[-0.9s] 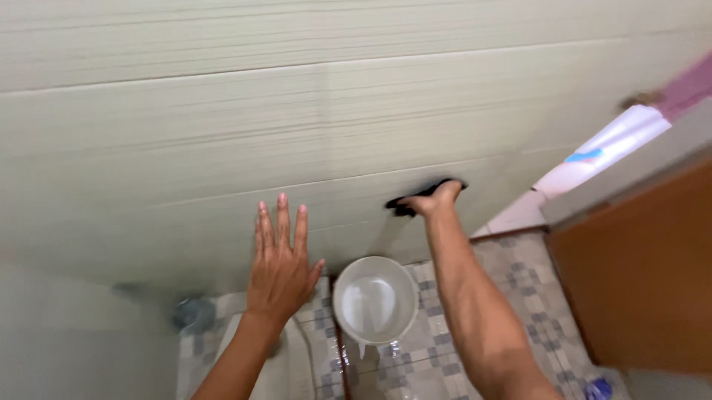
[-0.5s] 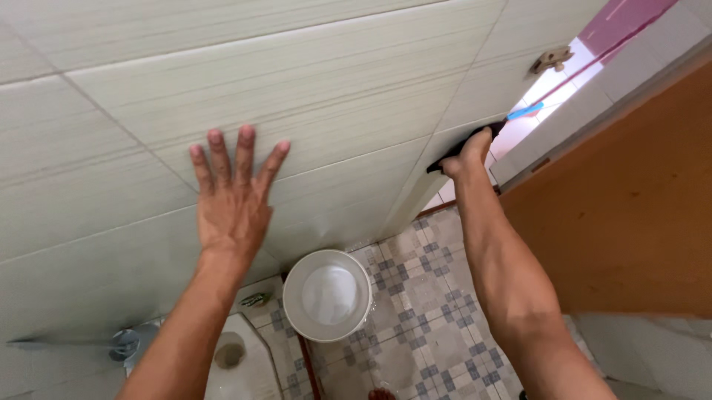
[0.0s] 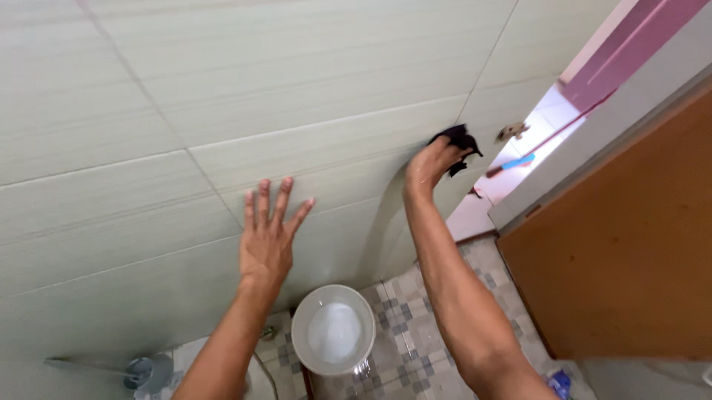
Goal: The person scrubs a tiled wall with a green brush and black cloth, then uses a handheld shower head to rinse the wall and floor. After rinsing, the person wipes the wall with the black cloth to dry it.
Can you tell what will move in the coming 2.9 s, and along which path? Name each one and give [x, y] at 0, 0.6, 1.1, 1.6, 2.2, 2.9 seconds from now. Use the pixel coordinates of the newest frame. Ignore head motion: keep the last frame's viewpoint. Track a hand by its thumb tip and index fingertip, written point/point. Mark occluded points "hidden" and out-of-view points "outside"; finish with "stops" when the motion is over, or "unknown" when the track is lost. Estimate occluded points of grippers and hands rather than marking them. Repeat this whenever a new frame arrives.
black cloth: [459, 144] [343, 270] [283, 342] [344, 315] [416, 265] [231, 342]
left hand: [276, 234]/[311, 197] [302, 272]/[305, 258] [206, 337]/[251, 324] [292, 319]/[318, 306] [393, 271]/[388, 264] [158, 372]/[183, 343]
right hand: [448, 139]/[465, 141] [392, 240]/[334, 240] [356, 274]/[292, 319] [367, 290]/[351, 280] [441, 240]/[408, 212] [250, 298]/[233, 302]

